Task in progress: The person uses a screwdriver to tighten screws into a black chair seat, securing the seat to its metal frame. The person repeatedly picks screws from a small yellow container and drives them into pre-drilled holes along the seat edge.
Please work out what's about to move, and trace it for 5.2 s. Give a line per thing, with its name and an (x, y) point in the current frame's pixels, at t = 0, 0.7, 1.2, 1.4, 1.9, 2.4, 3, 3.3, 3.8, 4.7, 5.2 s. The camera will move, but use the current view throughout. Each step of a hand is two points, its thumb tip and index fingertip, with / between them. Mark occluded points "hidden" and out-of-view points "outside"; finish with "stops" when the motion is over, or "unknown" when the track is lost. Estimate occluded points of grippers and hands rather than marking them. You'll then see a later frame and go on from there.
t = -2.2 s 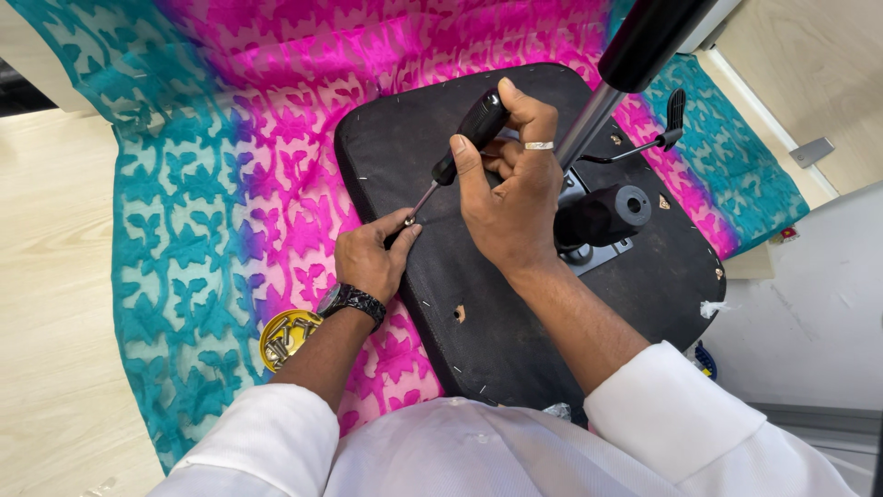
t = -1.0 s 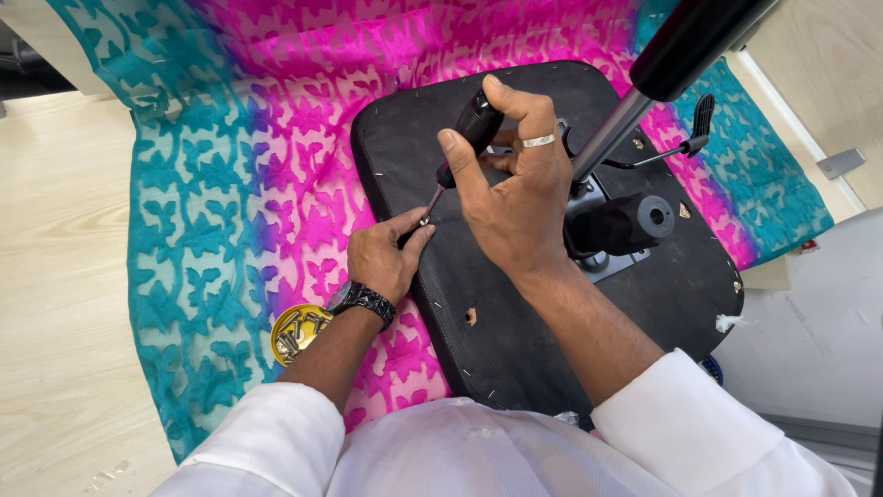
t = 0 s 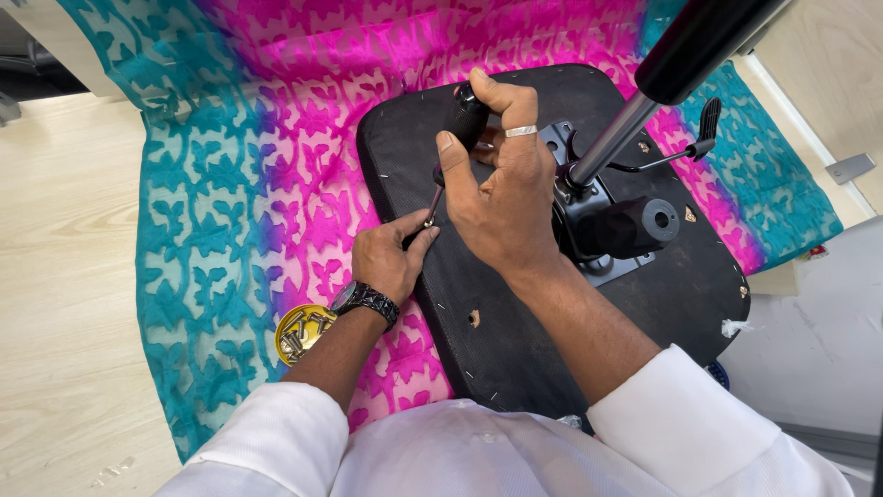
right hand: (440, 130)/(470, 91) (439, 133)/(478, 84) (448, 132)/(479, 89) (445, 133)/(483, 95) (449, 127)/(487, 80) (449, 133)/(475, 86) (452, 136)/(490, 83) (441, 136)/(483, 90) (446, 128)/(478, 77) (431, 133)/(470, 83) (435, 130)/(471, 89)

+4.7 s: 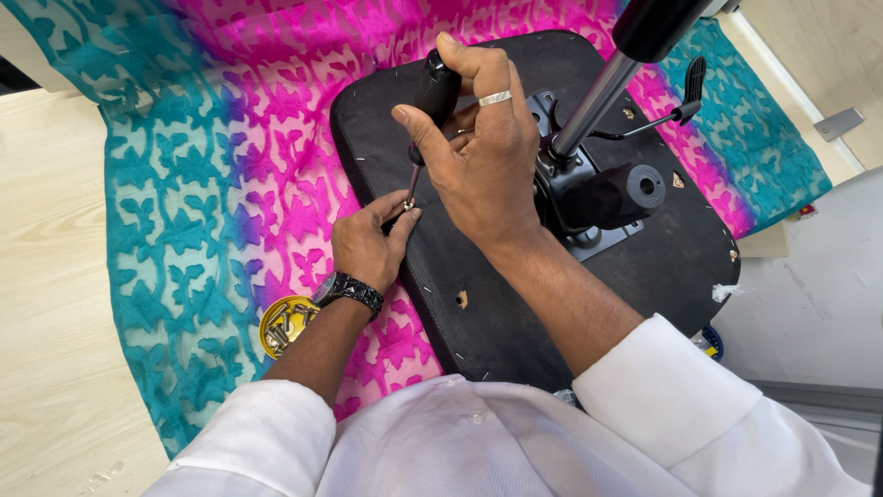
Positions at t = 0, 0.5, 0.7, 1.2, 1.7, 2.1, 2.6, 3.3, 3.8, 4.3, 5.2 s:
left hand: (413, 213)/(406, 194) (413, 214)/(409, 196) (415, 213)/(404, 193) (414, 217)/(399, 205) (417, 219)/(402, 210) stops
right hand: (405, 111)/(441, 55) (409, 108)/(443, 61) (420, 101)/(447, 56) (420, 100)/(453, 53) (430, 104)/(466, 55) (418, 116)/(454, 53) (422, 112)/(465, 55) (429, 106)/(468, 49) (428, 106)/(468, 47) (421, 110)/(462, 50) (423, 93)/(450, 45)

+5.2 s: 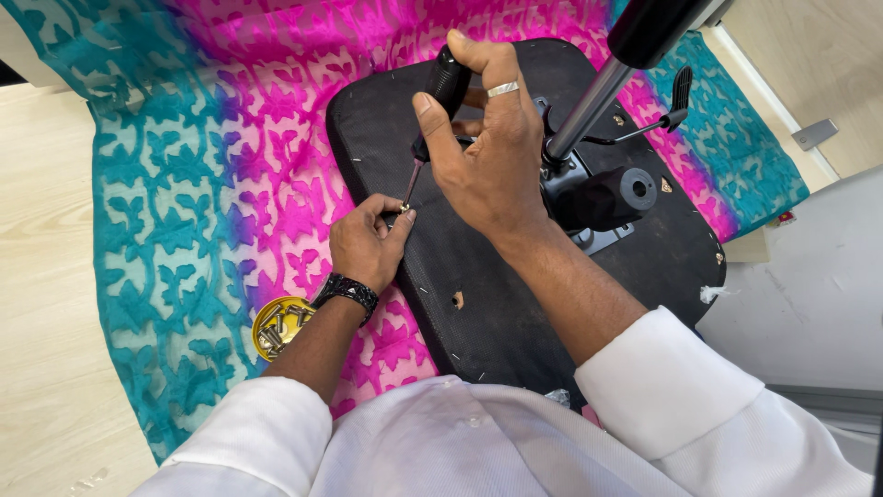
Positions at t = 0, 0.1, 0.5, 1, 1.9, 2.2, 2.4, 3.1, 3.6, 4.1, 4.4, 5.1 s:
right hand: (422, 94)/(450, 47) (430, 95)/(456, 47) (426, 94)/(461, 53) (423, 99)/(448, 39) (420, 124)/(451, 58) (408, 129)/(442, 59) (430, 123)/(458, 58) (423, 102)/(453, 55) (429, 89)/(451, 54) (430, 92)/(452, 52) (402, 99)/(436, 62) (402, 100)/(429, 58)

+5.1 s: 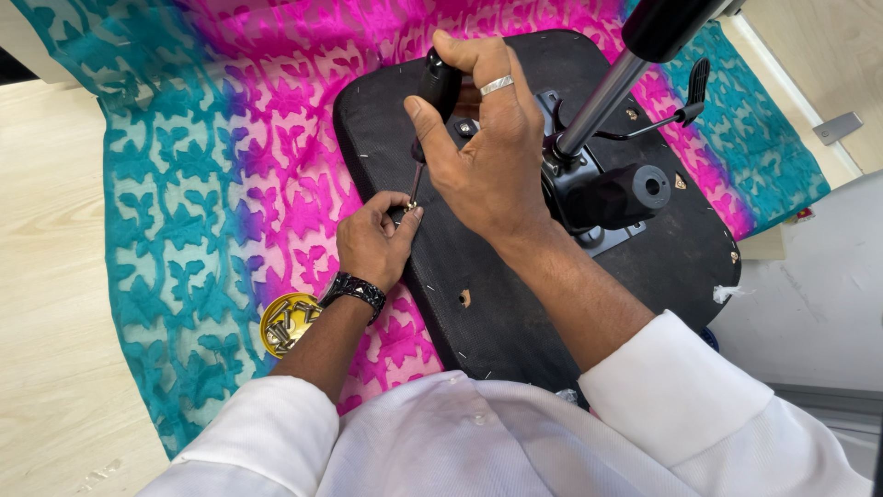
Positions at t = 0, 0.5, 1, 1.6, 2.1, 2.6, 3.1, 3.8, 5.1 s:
right hand: (409, 96)/(437, 53) (411, 98)/(446, 51) (410, 99)/(442, 46) (433, 93)/(461, 49) (411, 100)/(438, 54) (421, 92)/(454, 50) (427, 105)/(454, 47) (424, 104)/(456, 53) (417, 105)/(452, 66)

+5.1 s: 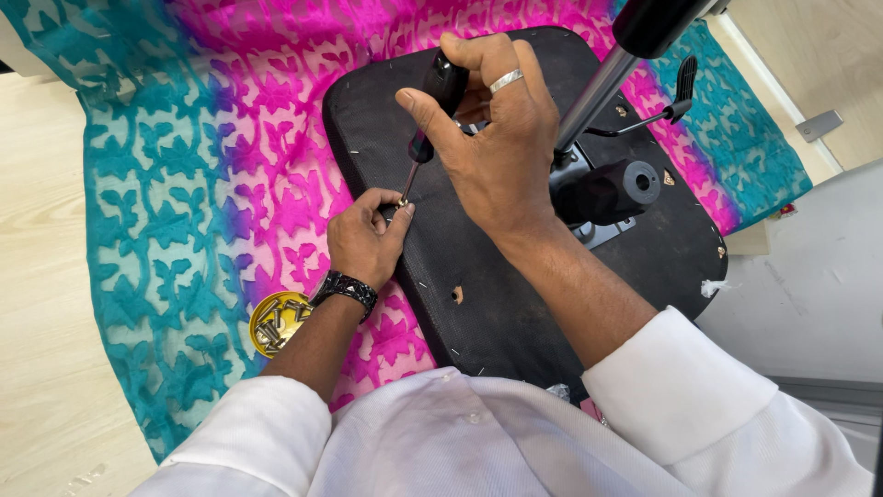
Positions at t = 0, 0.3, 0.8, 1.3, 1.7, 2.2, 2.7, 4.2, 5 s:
right hand: (408, 98)/(444, 59) (413, 86)/(443, 47) (395, 88)/(416, 45) (410, 93)/(438, 51) (414, 98)/(437, 37) (414, 133)/(446, 49) (421, 132)/(465, 48) (431, 118)/(474, 55) (428, 125)/(467, 58)

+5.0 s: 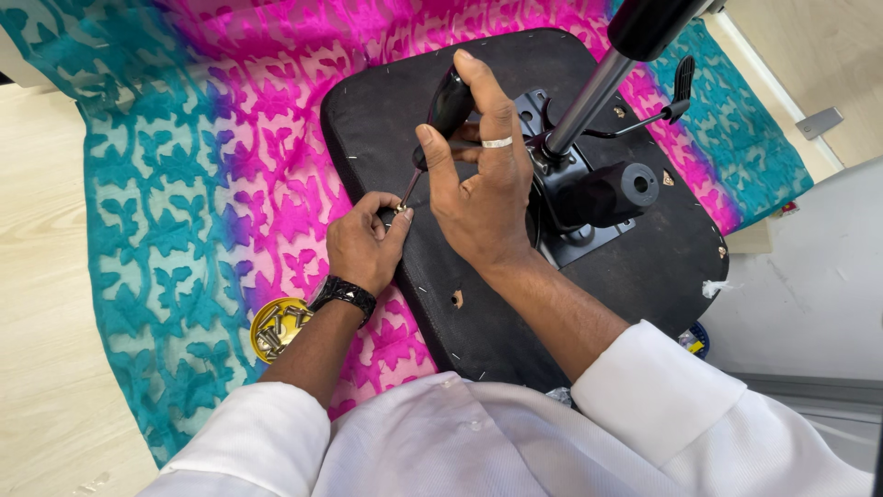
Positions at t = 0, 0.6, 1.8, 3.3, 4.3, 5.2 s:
black-handled screwdriver: (435, 131) (424, 129) (417, 129) (421, 127) (415, 124) (408, 127)
right hand: (423, 131)/(461, 64) (416, 126)/(447, 54) (399, 128)/(439, 53) (405, 114)/(438, 55) (404, 96)/(425, 47) (387, 108)/(417, 51)

